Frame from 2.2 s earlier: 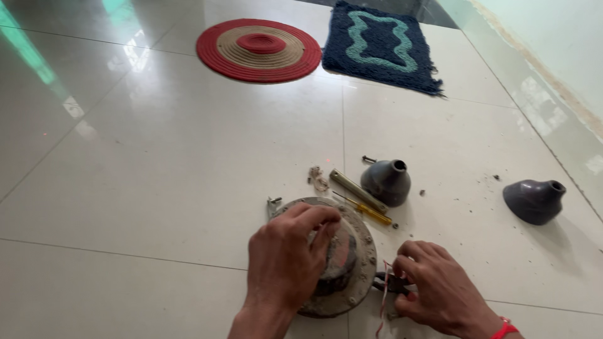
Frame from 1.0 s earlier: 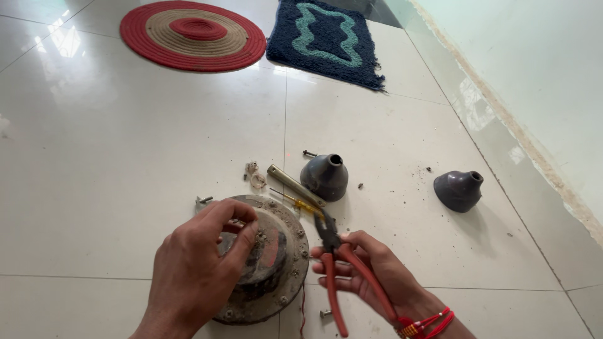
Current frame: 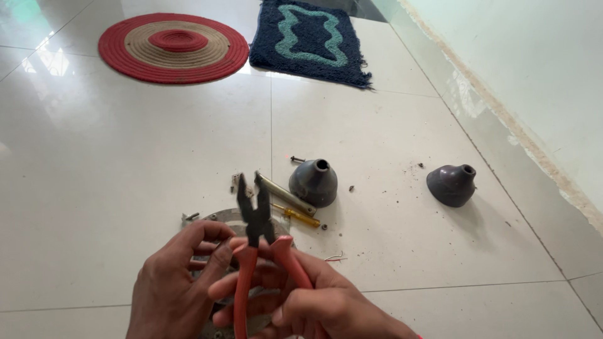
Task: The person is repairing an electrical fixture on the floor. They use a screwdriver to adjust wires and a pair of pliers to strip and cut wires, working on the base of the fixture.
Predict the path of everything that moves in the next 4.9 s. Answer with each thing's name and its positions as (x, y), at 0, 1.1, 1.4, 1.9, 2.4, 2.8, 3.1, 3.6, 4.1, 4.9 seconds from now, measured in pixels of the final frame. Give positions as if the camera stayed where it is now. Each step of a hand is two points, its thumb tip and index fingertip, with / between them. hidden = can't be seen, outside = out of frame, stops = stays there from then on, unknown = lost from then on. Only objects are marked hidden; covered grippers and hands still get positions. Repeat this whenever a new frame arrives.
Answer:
red-handled pliers: (264, 254) (270, 286) (270, 295) (259, 295) (253, 284) (253, 288) (250, 289) (250, 288) (244, 294) (246, 294)
left hand: (231, 244)/(228, 245) (223, 237)/(224, 241) (223, 241)/(224, 242) (228, 245)/(233, 240) (229, 252)/(232, 228) (242, 254)/(244, 240) (243, 247)/(243, 234) (240, 237)/(241, 228) (232, 232)/(236, 228) (238, 232)/(239, 227)
right hand: (301, 317)/(240, 246) (286, 313)/(261, 291) (294, 326)/(254, 302) (284, 325)/(243, 302) (270, 301)/(226, 291) (256, 298)/(235, 289) (245, 288)/(236, 292) (247, 296)/(230, 301) (248, 335)/(211, 328) (240, 315)/(218, 319)

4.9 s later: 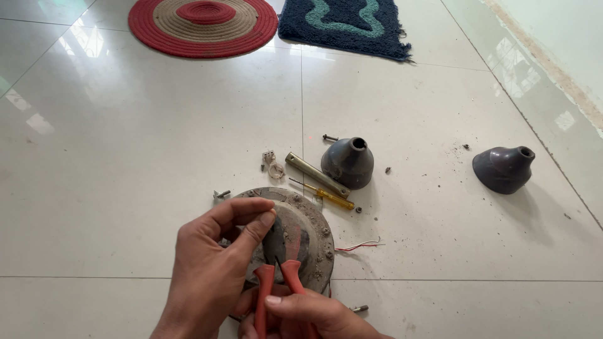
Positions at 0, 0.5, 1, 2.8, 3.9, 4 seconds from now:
red-handled pliers: (279, 275) (282, 269) (276, 271) (275, 288) (258, 263) (259, 263)
left hand: (271, 212)/(272, 206) (273, 214)/(274, 211) (269, 221)/(273, 212) (250, 207)/(253, 208) (247, 220)/(251, 220) (246, 221)/(249, 223)
right hand: (274, 295)/(251, 298) (274, 282)/(254, 297) (259, 277)/(255, 266) (275, 332)/(242, 332) (269, 309)/(227, 286) (255, 302)/(226, 287)

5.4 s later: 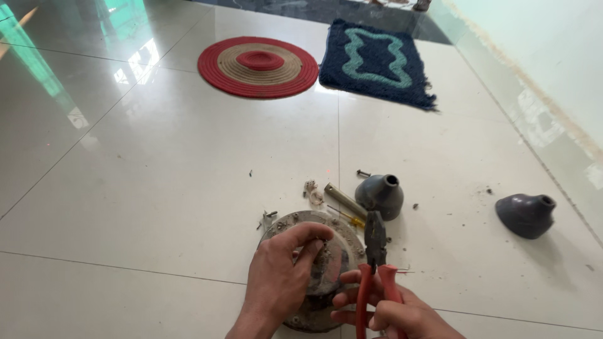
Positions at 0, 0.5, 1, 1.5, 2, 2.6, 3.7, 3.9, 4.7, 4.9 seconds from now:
red-handled pliers: (377, 273) (361, 299) outside outside outside (390, 302) (355, 311) (352, 319) (392, 293) (384, 294)
left hand: (319, 242)/(329, 234) (325, 242)/(327, 229) (322, 243)/(324, 228) (319, 237)/(322, 225) (330, 244)/(333, 233) (366, 310)/(372, 276) (350, 322)/(343, 303) (352, 310)/(351, 303) (352, 281)/(341, 232) (335, 312)/(330, 222)
right hand: (375, 310)/(348, 280) (362, 332)/(347, 313) outside outside outside (414, 319)/(409, 296) (376, 288)/(367, 262) (359, 317)/(362, 263) (404, 268)/(387, 239) (394, 277)/(382, 221)

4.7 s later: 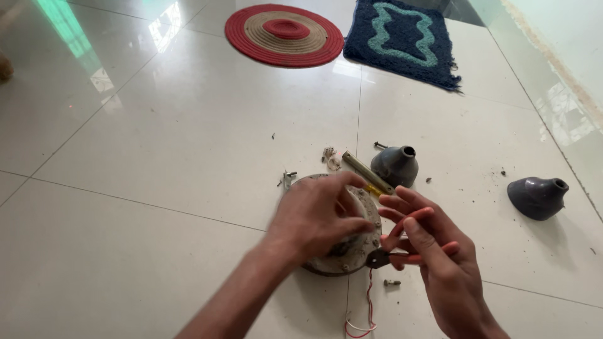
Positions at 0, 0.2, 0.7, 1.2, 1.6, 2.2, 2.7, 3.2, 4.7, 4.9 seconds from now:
red-handled pliers: (400, 247) (393, 246) (379, 247) (373, 249) (372, 251) (366, 253) (356, 257) (358, 256) (379, 257) (376, 259)
left hand: (365, 232)/(357, 191) (346, 261)/(348, 181) (358, 264)/(359, 245) (343, 264)/(349, 227) (323, 273)/(348, 214) (331, 268)/(349, 215) (330, 267)/(337, 230) (335, 272)/(352, 222) (333, 269)/(353, 216) (334, 270)/(354, 216)
right hand: (414, 224)/(400, 200) (405, 231)/(397, 182) (384, 232)/(384, 212) (379, 233)/(371, 209) (387, 244)/(374, 205) (372, 257)/(373, 210) (361, 272)/(351, 220) (364, 273)/(354, 225) (399, 231)/(393, 210) (392, 239)/(391, 218)

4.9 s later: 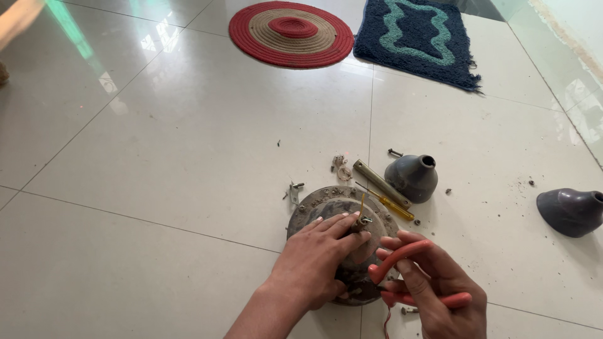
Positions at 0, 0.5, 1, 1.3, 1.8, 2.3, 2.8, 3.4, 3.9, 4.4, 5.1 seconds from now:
red-handled pliers: (392, 282) (405, 283) (399, 297) (411, 296) (422, 280) (425, 274) (419, 284) (419, 272) (416, 281) (385, 306) (364, 318)
left hand: (345, 294)/(367, 233) (348, 293)/(370, 226) (347, 290)/(364, 229) (366, 290)/(360, 226) (378, 284)/(357, 226) (379, 287)/(359, 228) (375, 283)/(359, 225) (358, 283)/(360, 229) (344, 278)/(360, 234) (359, 234)/(348, 228) (357, 221)/(365, 205)
right hand: (410, 261)/(408, 236) (428, 258)/(427, 239) (414, 280)/(416, 247) (428, 288)/(443, 257) (427, 265)/(444, 239) (438, 272)/(430, 237) (422, 290)/(420, 260) (446, 247)/(430, 233) (455, 271)/(438, 259) (429, 270)/(406, 289) (382, 323)/(363, 311)

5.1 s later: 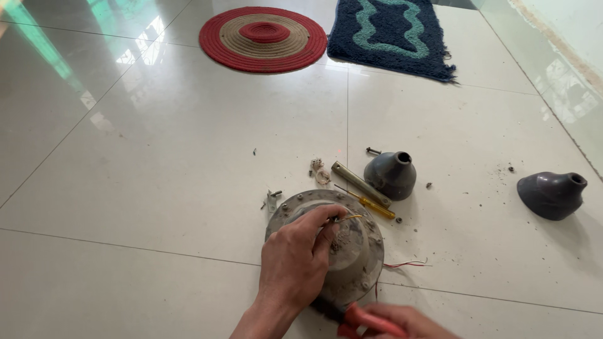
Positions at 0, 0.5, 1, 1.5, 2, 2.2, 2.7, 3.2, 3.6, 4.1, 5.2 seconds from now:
red-handled pliers: (356, 321) (372, 290) (378, 282) (372, 289) (374, 281) (371, 282) (372, 281) (358, 293) (374, 277) (370, 280) (367, 283)
left hand: (334, 226)/(341, 209) (335, 225)/(342, 208) (330, 226)/(341, 213) (330, 226)/(340, 209) (332, 227)/(341, 214) (333, 228)/(342, 215) (334, 228)/(342, 213) (333, 230)/(342, 216) (329, 250)/(327, 212) (325, 244)/(310, 192) (328, 242)/(332, 196)
right hand: (374, 325)/(355, 314) (390, 307)/(371, 300) (394, 300)/(379, 287) (396, 309)/(368, 297) (393, 299)/(367, 295) (393, 300)/(366, 296) (390, 295)/(367, 293) (383, 302)/(363, 299) (391, 292)/(371, 284) (383, 297)/(368, 285) (378, 302)/(364, 292)

